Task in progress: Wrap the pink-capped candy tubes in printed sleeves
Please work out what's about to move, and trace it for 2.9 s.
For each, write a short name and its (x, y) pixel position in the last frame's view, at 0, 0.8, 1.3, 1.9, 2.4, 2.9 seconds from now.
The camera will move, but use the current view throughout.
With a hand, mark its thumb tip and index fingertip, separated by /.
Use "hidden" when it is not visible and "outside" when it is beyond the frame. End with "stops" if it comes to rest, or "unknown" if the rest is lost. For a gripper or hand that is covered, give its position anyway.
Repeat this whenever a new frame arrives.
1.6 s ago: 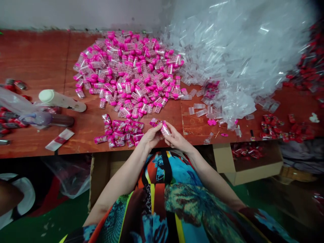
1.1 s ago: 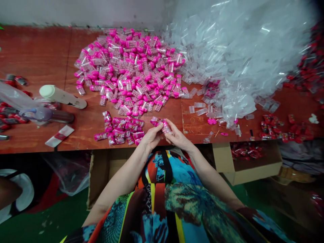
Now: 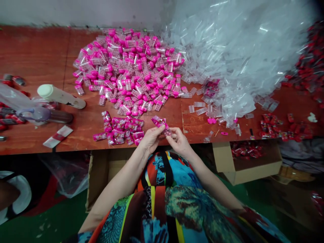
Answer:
pink-capped candy tube: (168, 132) (163, 130) (163, 132) (143, 136) (139, 135) (139, 135)
pink-capped candy tube: hidden hidden hidden (183, 124) (174, 122) (170, 122)
right hand: (162, 138)/(167, 131) (159, 139)/(161, 125) (162, 139)/(162, 127) (177, 125)/(178, 122) (168, 124)/(171, 119) (169, 123)/(169, 120)

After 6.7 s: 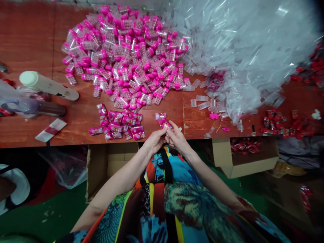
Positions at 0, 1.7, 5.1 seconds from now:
left hand: (172, 123)/(169, 131) (112, 133)/(99, 137) (124, 133)/(112, 132)
right hand: (164, 129)/(164, 122) (135, 136)/(145, 122) unknown

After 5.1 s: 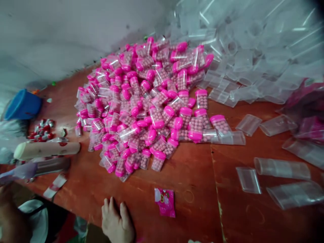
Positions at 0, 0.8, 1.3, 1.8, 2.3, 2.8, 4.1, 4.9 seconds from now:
stack of pink printed sleeves: (165, 202) (165, 202) (165, 202) (165, 202) (171, 200) (198, 224) (212, 228) (199, 216)
left hand: (120, 202)/(112, 193) (124, 199)/(121, 187) (130, 144)/(118, 134) (154, 150)/(146, 140) (139, 174)/(144, 165) (187, 208)/(192, 202) (198, 209)/(202, 200) (200, 221)/(197, 211)

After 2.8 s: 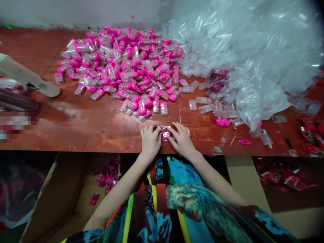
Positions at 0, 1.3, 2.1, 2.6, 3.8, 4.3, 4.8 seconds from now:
stack of pink printed sleeves: (165, 133) (173, 134) (166, 132) stops
pink printed sleeve: hidden hidden hidden hidden (154, 124) (162, 121) (158, 121)
left hand: (159, 133)/(162, 130) (166, 129)/(168, 127) (166, 137)/(164, 137) (160, 130)/(159, 133) (154, 125)/(152, 130) (162, 123)/(160, 129) (162, 121)/(157, 131)
right hand: (167, 136)/(164, 129) (182, 132)/(176, 133) (191, 124)/(188, 115) (170, 131)/(164, 128) (164, 125)/(162, 117) (162, 125)/(164, 113) (158, 122)/(158, 117)

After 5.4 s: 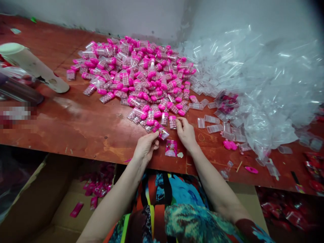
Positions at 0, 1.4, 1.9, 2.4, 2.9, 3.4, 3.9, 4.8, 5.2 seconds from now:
pink-capped candy tube: (173, 122) (170, 141) (169, 141) (165, 137) (121, 134) (112, 133) stops
pink-capped candy tube: (165, 119) (165, 119) (165, 119) (165, 119) (165, 118) (176, 119) (189, 140) (179, 140) (180, 139)
pink printed sleeve: (162, 133) (162, 133) (163, 134) (163, 135) (121, 134) (112, 133) stops
left hand: (162, 131)/(159, 136) (170, 129)/(166, 142) (171, 132)/(166, 146) (175, 141)/(167, 152) (121, 130)/(132, 139) (168, 149)/(170, 149) (171, 150)/(174, 152) (180, 140)/(170, 149) (172, 138)/(165, 149)
right hand: (173, 122)/(172, 120) (168, 146)/(169, 137) (167, 146)/(168, 138) (165, 146)/(166, 133) (164, 120)/(161, 120) (175, 122)/(172, 117) (188, 141)/(187, 141) (173, 143)/(177, 137) (177, 142)/(180, 138)

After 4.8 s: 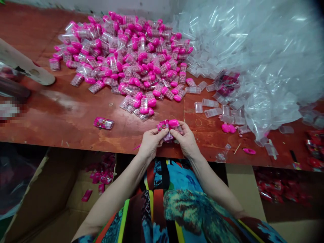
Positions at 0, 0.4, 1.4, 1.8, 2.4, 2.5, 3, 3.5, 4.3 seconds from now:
pink-capped candy tube: (175, 126) (175, 126) (176, 126) (176, 129) (170, 130) (170, 130) (170, 130) (170, 132) (167, 127)
pink printed sleeve: (163, 126) (161, 129) (159, 129) (160, 126) (158, 126) (158, 126) (158, 126) (160, 127) (157, 118)
left hand: (174, 126)/(165, 136) (167, 124)/(160, 136) (159, 121)/(154, 133) (158, 117)/(152, 129) (158, 118)/(154, 129) (159, 119)/(153, 128) (158, 117)/(152, 130) (160, 120)/(157, 132) (170, 118)/(167, 133)
right hand: (168, 130)/(173, 124) (173, 129)/(175, 125) (174, 124)/(175, 130) (178, 125)/(177, 135) (171, 132)/(168, 127) (171, 132)/(168, 126) (171, 131)/(168, 131) (170, 132)/(167, 130) (170, 127)/(168, 118)

